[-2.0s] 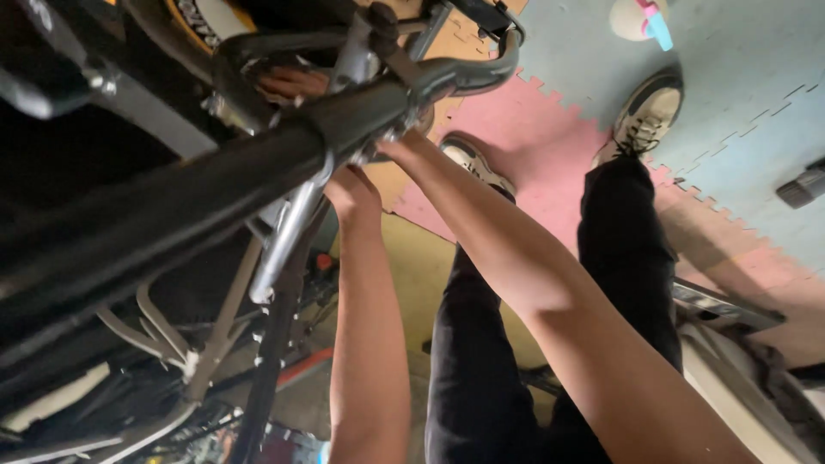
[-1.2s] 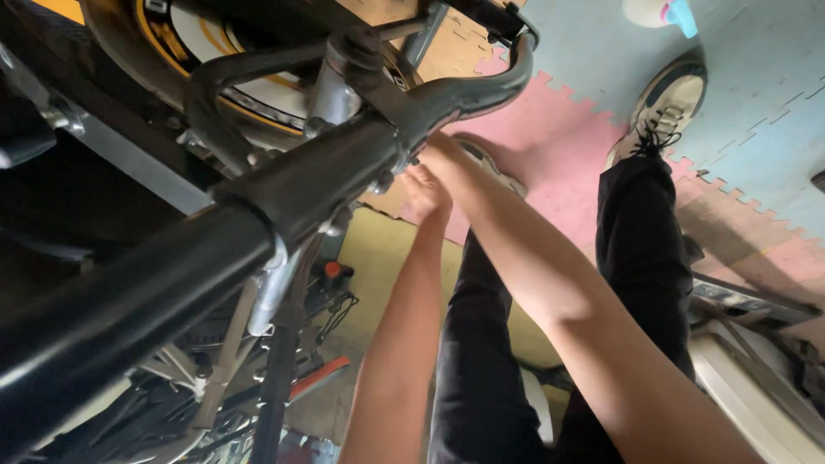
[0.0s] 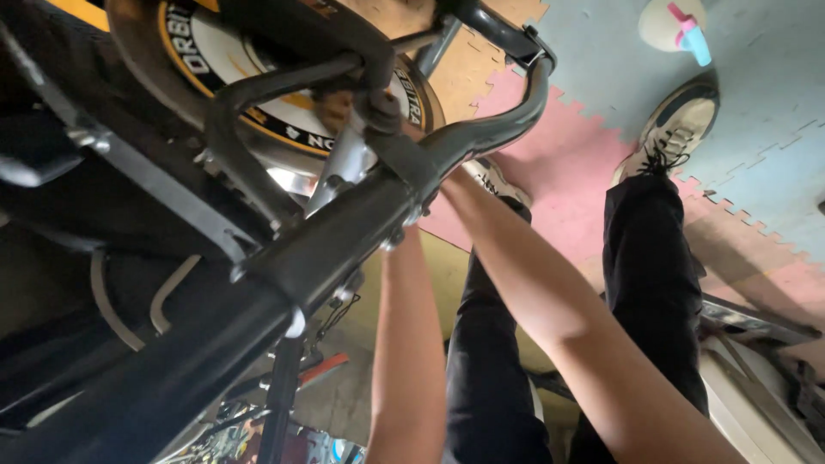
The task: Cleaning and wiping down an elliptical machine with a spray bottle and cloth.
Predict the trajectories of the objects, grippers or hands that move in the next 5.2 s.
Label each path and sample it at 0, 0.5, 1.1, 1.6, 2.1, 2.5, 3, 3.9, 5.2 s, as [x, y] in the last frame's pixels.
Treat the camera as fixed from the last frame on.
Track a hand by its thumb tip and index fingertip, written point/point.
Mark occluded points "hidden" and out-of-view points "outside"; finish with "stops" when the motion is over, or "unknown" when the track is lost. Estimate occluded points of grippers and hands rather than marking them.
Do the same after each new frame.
white spray bottle with blue and pink trigger: [674, 26] [674, 26] [674, 26] [674, 26] [674, 26] [674, 26] [674, 26] [674, 26] [565, 143]
white, black and yellow elliptical flywheel: [284, 58] [273, 51] [272, 58] [278, 52] [267, 63] [254, 64] [262, 76] [262, 76] [358, 132]
left hand: [365, 179]/[367, 158] [391, 184]/[386, 168] [330, 162]/[324, 140] [442, 164]/[419, 152] [405, 193]/[405, 169] [320, 209]/[331, 171] [299, 200]/[309, 169] [360, 196]/[366, 174] [590, 158]/[543, 101]
right hand: [407, 138]/[397, 112] [397, 172]/[393, 157] [415, 154]/[413, 145] [431, 149]/[430, 138] [417, 161]/[417, 146] [397, 164]/[397, 146] [380, 157]/[377, 142] [403, 150]/[395, 136] [615, 173]/[594, 160]

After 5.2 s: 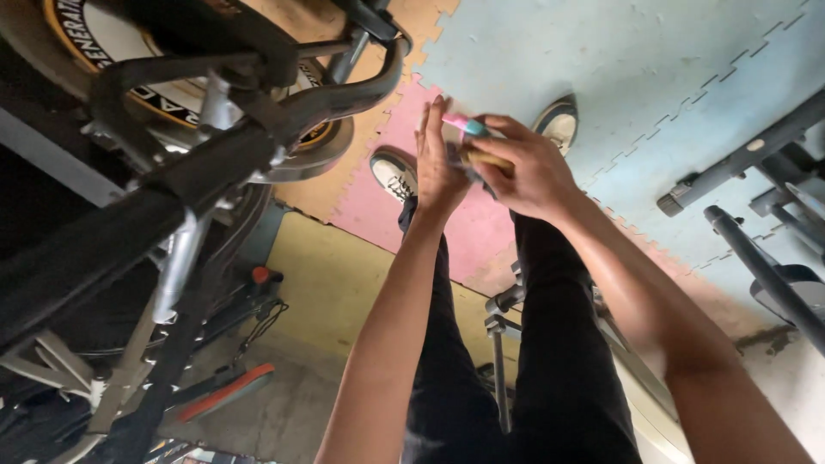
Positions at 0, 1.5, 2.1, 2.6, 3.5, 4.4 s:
white spray bottle with blue and pink trigger: [455, 137] [365, 280] [386, 411] outside outside hidden
gray-purple cloth with yellow sponge: [482, 162] [377, 147] [436, 264] outside hidden hidden
left hand: [475, 149]/[430, 98] [392, 286]/[308, 236] outside/[276, 427] outside unknown
right hand: [486, 157]/[470, 146] [366, 98]/[352, 66] [424, 294]/[383, 201] outside unknown

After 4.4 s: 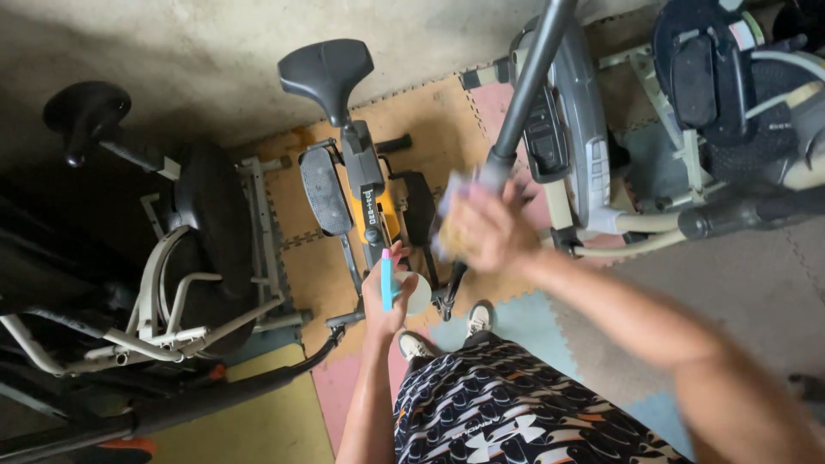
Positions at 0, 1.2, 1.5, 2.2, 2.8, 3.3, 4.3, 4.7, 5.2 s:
white spray bottle with blue and pink trigger: [402, 287] [432, 308] [484, 303] [542, 231] [515, 147] [472, 127] [428, 99] [457, 121] [510, 76]
gray-purple cloth with yellow sponge: [459, 217] [487, 280] [521, 273] [588, 213] [536, 79] [477, 53] [395, 53] [384, 112] [427, 129]
left hand: [411, 277]/[395, 242] [445, 305]/[454, 277] [498, 301]/[500, 278] [555, 218]/[547, 192] [522, 142]/[513, 112] [474, 114]/[451, 101] [417, 88]/[394, 95] [437, 121]/[427, 142] [497, 85]/[502, 111]
right hand: [451, 233]/[456, 216] [487, 290]/[493, 269] [525, 276]/[534, 259] [597, 204]/[593, 193] [545, 67]/[538, 66] [476, 39]/[468, 40] [391, 46]/[387, 58] [383, 108]/[378, 118] [434, 122]/[432, 138]

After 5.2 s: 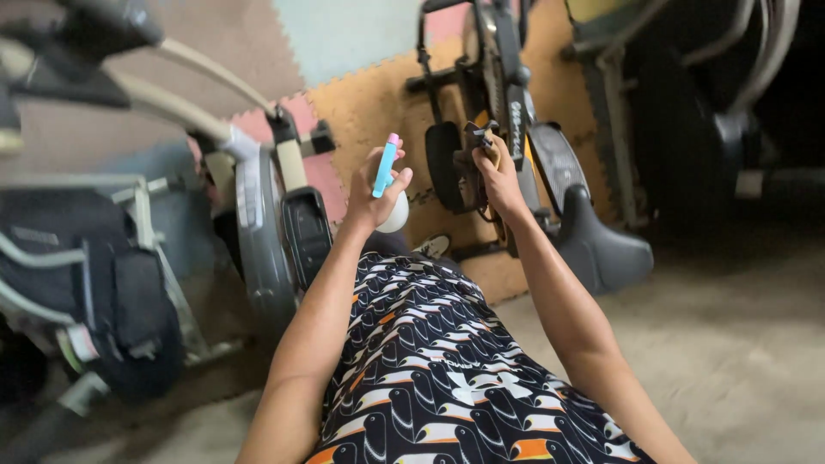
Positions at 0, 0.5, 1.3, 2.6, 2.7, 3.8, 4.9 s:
white spray bottle with blue and pink trigger: [389, 191] [328, 180] [312, 75] [369, 102] [373, 104] [377, 90] [383, 88]
gray-purple cloth with yellow sponge: [485, 147] [415, 97] [374, 72] [447, 61] [453, 61] [418, 88] [455, 77]
left hand: [407, 174]/[400, 145] [340, 155]/[323, 128] [322, 60]/[323, 48] [377, 93]/[375, 88] [380, 96]/[378, 92] [384, 83]/[382, 79] [389, 80]/[387, 77]
right hand: [477, 152]/[477, 140] [409, 106]/[414, 85] [374, 78]/[376, 52] unknown

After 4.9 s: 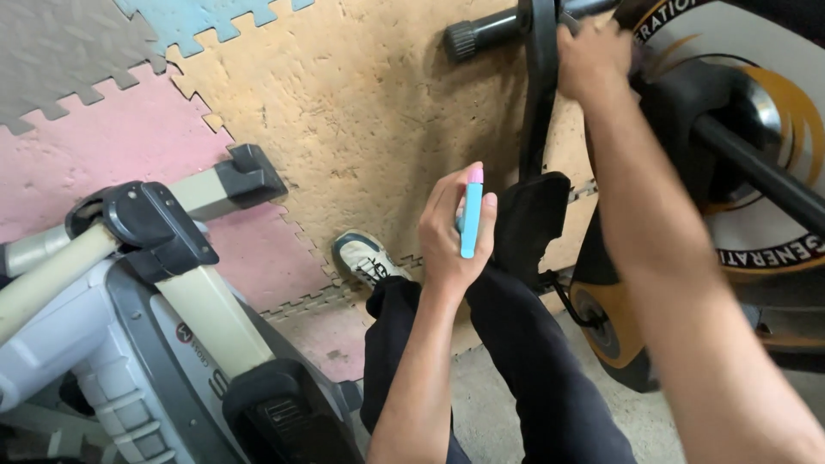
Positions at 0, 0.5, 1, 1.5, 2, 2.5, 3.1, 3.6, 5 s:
white spray bottle with blue and pink trigger: [468, 219] [489, 235] [497, 237] [493, 240] [499, 246] [496, 249] [492, 252] [483, 309] [541, 369]
gray-purple cloth with yellow sponge: [571, 26] [575, 62] [521, 106] [518, 103] [515, 86] [505, 70] [528, 110] [601, 129] [652, 89]
left hand: [490, 194]/[477, 169] [508, 210]/[497, 183] [517, 214]/[506, 189] [513, 217]/[504, 190] [520, 224]/[510, 198] [515, 228]/[506, 200] [515, 231]/[506, 204] [504, 285]/[497, 262] [595, 356]/[590, 322]
right hand: [568, 72]/[566, 34] [600, 73]/[596, 31] [517, 137]/[516, 93] [525, 131]/[518, 98] [514, 122]/[513, 84] [506, 111]/[512, 57] [518, 116]/[572, 77] [613, 171]/[608, 102] [618, 163]/[613, 122]

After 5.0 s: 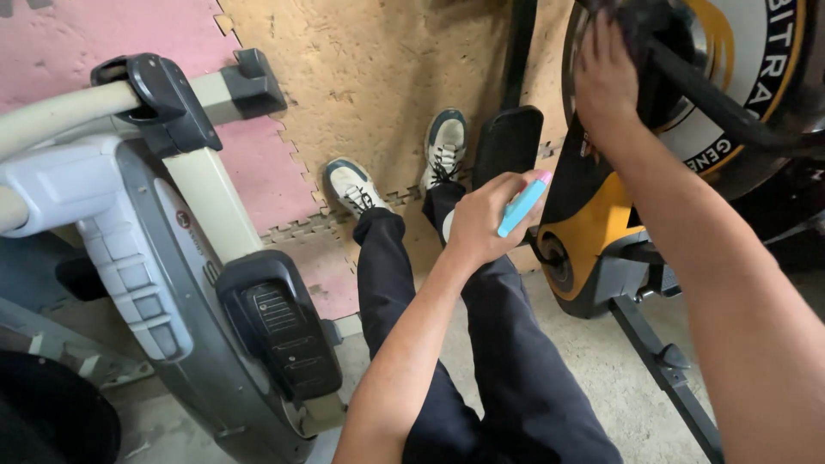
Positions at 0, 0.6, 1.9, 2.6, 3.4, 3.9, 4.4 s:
white spray bottle with blue and pink trigger: [496, 215] [518, 251] [559, 250] [526, 238] [478, 238] [457, 264] [465, 278]
gray-purple cloth with yellow sponge: [616, 26] [610, 93] [623, 105] [663, 56] [508, 199] [549, 216] [533, 205]
left hand: [538, 201]/[537, 176] [560, 243]/[566, 215] [607, 236]/[611, 205] [552, 224]/[550, 199] [494, 214]/[488, 202] [484, 250]/[482, 242] [491, 265]/[483, 258]
right hand: [584, 94]/[583, 55] [604, 129]/[597, 108] [618, 172]/[599, 135] [636, 70]/[636, 39] [505, 220]/[496, 196] [551, 234]/[563, 207] [537, 220]/[550, 196]

